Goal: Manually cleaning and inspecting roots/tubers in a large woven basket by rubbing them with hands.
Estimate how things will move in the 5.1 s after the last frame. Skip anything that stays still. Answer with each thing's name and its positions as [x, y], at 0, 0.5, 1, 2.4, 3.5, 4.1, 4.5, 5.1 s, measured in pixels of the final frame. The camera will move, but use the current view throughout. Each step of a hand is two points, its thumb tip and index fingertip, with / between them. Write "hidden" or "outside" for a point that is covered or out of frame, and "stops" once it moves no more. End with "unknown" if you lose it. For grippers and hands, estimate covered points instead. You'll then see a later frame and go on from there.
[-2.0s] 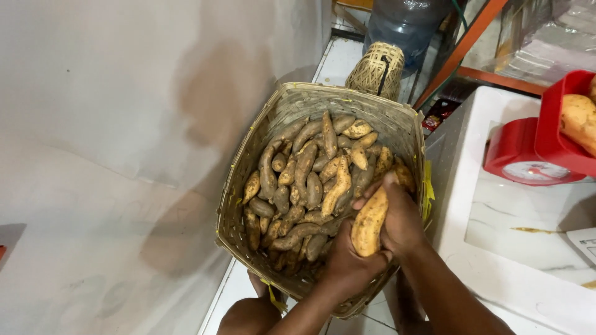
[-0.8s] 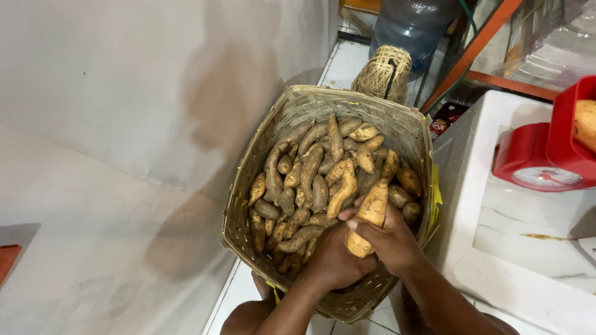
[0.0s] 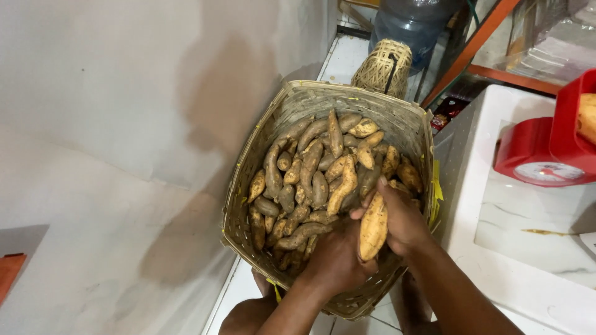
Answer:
large yellow-orange sweet potato: [374, 223] [341, 207] [330, 207] [331, 207] [338, 204] [327, 208] [340, 200] [341, 202]
left hand: [373, 266]/[368, 222] [317, 212]/[315, 189] [352, 222]/[320, 187] [336, 195]/[328, 188] [364, 218]/[303, 189] [334, 198]/[324, 193] [361, 217]/[321, 182] [345, 209]/[340, 187]
right hand: [382, 179]/[356, 186] [385, 188]/[369, 192] [345, 245]/[346, 217] [329, 250]/[325, 223] [334, 245]/[325, 231] [337, 245]/[348, 216] [350, 242]/[347, 233] [330, 252]/[330, 242]

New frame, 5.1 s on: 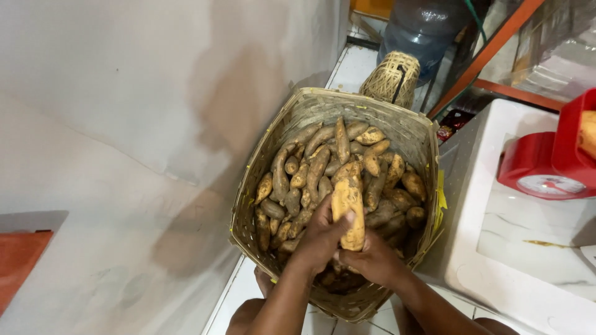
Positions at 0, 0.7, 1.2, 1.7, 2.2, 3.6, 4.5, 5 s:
large yellow-orange sweet potato: [348, 207] [346, 205] [348, 203] [341, 214] [339, 246] [341, 226] [334, 226] [334, 238]
left hand: [353, 213]/[347, 192] [351, 203]/[342, 190] [364, 209]/[348, 201] [358, 210]/[341, 193] [334, 222]/[342, 201] [359, 217]/[351, 203] [340, 202]/[330, 191] [338, 218]/[339, 202]
right hand: [335, 255]/[335, 246] [342, 249]/[343, 228] [339, 253]/[343, 232] [343, 253]/[351, 224] [350, 294]/[346, 285] [335, 256]/[336, 241] [331, 257]/[335, 241] [340, 288]/[335, 277]

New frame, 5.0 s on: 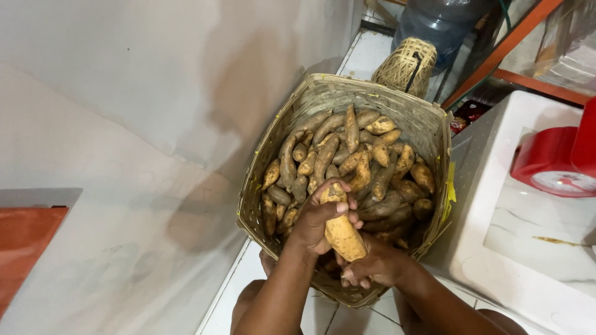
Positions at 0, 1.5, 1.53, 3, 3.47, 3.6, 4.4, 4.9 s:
large yellow-orange sweet potato: [341, 226] [348, 227] [349, 231] [347, 229] [340, 244] [341, 229] [349, 223] [340, 232]
left hand: [347, 207]/[347, 191] [368, 223]/[361, 204] [367, 224]/[362, 205] [349, 195]/[341, 199] [359, 224]/[350, 217] [358, 200]/[346, 205] [358, 194]/[351, 199] [354, 202]/[347, 201]
right hand: [345, 275]/[340, 264] [335, 266]/[342, 260] [339, 271]/[343, 263] [334, 258]/[337, 251] [342, 284]/[334, 270] [330, 259]/[335, 245] [336, 244]/[338, 223] [327, 269]/[325, 253]

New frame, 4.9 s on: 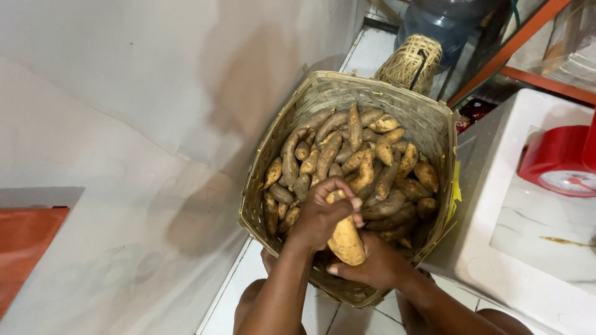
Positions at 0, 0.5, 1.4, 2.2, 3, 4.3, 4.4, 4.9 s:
large yellow-orange sweet potato: [344, 233] [346, 228] [342, 223] [332, 218] [331, 219] [325, 216] [331, 220] [326, 205]
left hand: [359, 202]/[352, 201] [356, 193]/[348, 194] [337, 180]/[331, 180] [313, 177]/[305, 170] [307, 178]/[301, 169] [289, 173]/[284, 173] [302, 178]/[296, 175] [285, 172]/[285, 171]
right hand: [331, 270]/[328, 253] [334, 267]/[333, 255] [331, 255]/[328, 243] [335, 256]/[350, 210] [341, 285]/[349, 214] [342, 289]/[342, 215] [340, 282]/[345, 209] [351, 241]/[349, 219]

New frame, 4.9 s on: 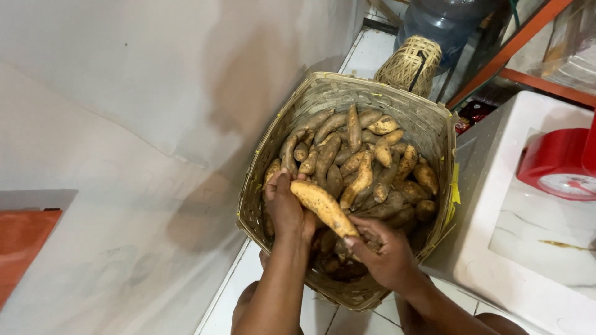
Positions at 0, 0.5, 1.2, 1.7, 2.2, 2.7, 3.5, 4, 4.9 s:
large yellow-orange sweet potato: [325, 207] [382, 210] [386, 204] [389, 209] [389, 213] [388, 208] [377, 204] [375, 205] [371, 208]
left hand: [285, 174]/[284, 173] [374, 205]/[382, 203] [390, 243]/[375, 209] [404, 245]/[379, 214] [394, 244]/[379, 204] [386, 240]/[373, 212] [372, 235]/[366, 202] [362, 233]/[360, 205] [352, 231]/[354, 206]
right hand: [350, 244]/[348, 222] [418, 180]/[414, 163] [384, 193]/[384, 192] [406, 188]/[392, 193] [401, 185]/[386, 203] [373, 203]/[379, 198] [410, 188]/[398, 178] [412, 195]/[399, 184] [403, 206]/[395, 196]

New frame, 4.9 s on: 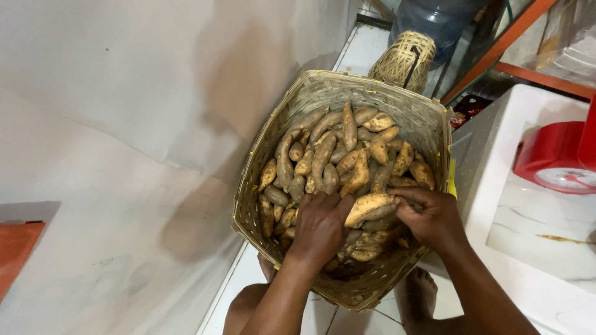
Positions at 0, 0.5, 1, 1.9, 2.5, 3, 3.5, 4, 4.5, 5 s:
large yellow-orange sweet potato: [366, 207] [362, 201] [363, 213] [354, 226] [355, 209] [343, 202] [333, 227] [328, 229] [343, 210] [350, 210]
left hand: [347, 231]/[349, 206] [350, 227]/[351, 196] [355, 244]/[357, 207] [339, 261]/[349, 236] [356, 241]/[354, 222] [357, 195]/[351, 185] [323, 183]/[319, 181] [309, 184]/[321, 192] [360, 207]/[348, 192] [374, 220]/[354, 192]
right hand: [398, 204]/[390, 194] [404, 191]/[395, 180] [402, 200]/[391, 191] [390, 212]/[379, 205] [385, 206]/[384, 205] [343, 249]/[349, 217] [341, 263]/[345, 230] [338, 265]/[334, 223] [343, 253]/[349, 204] [346, 254]/[346, 228]

